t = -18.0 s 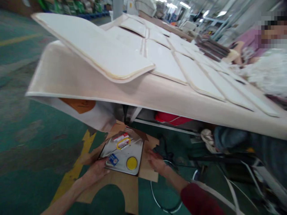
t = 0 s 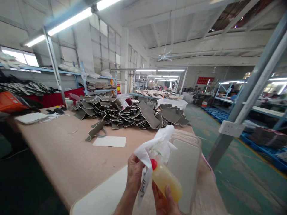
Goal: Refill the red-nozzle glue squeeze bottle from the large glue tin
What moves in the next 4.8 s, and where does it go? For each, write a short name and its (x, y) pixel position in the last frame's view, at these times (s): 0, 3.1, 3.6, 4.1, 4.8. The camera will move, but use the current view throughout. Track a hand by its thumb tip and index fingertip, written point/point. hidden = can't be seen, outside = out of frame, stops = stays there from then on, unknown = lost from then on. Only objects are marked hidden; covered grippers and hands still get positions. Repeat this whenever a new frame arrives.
red-nozzle glue squeeze bottle: (165, 180) (144, 190) (148, 192) (151, 195) (151, 192)
white cloth with black writing: hidden (135, 162) (136, 167) (136, 173) (135, 169)
right hand: (167, 184)/(166, 176) (140, 180)/(141, 166) (148, 175)/(143, 166) (143, 177)/(143, 166) (144, 184)/(147, 168)

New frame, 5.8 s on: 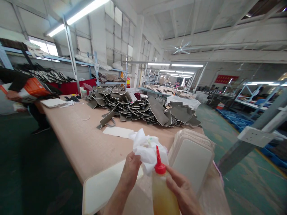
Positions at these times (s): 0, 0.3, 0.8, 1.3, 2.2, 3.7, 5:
red-nozzle glue squeeze bottle: (164, 191) (162, 194) (163, 206) (164, 199) (174, 189) (165, 197) (173, 200)
white cloth with black writing: (148, 158) (147, 154) (146, 170) (143, 175) (131, 161) (140, 177) hidden
right hand: (167, 176)/(158, 165) (157, 181)/(156, 165) (158, 189)/(154, 172) (155, 189)/(155, 173) (164, 184)/(167, 171) (154, 205)/(154, 180) (169, 197)/(159, 176)

